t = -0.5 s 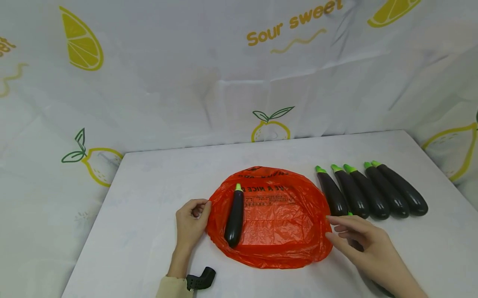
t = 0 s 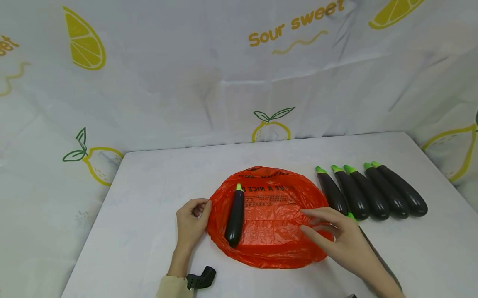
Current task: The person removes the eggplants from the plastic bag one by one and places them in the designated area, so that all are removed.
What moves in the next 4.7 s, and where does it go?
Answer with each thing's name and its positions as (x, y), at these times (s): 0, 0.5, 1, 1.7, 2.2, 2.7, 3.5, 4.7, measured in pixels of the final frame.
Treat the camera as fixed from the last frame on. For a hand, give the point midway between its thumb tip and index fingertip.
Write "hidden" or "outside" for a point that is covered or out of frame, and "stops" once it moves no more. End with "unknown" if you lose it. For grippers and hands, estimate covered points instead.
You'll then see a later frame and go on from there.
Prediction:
dark purple eggplant with green stem: (235, 219) (235, 219) (235, 219) (236, 218) (235, 218) (234, 217) (238, 217) (256, 215)
right hand: (308, 222) (278, 218) (252, 221) (239, 222) (237, 222) (234, 223) (240, 222) (260, 222)

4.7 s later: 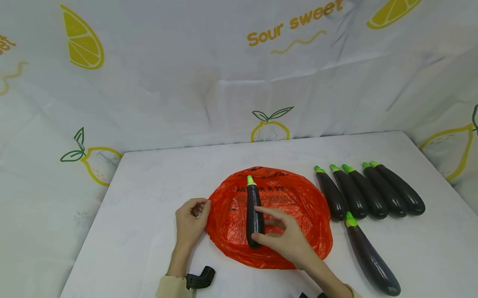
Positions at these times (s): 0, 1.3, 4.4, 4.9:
dark purple eggplant with green stem: (255, 214) (301, 236) hidden hidden
right hand: (259, 221) (307, 248) unknown

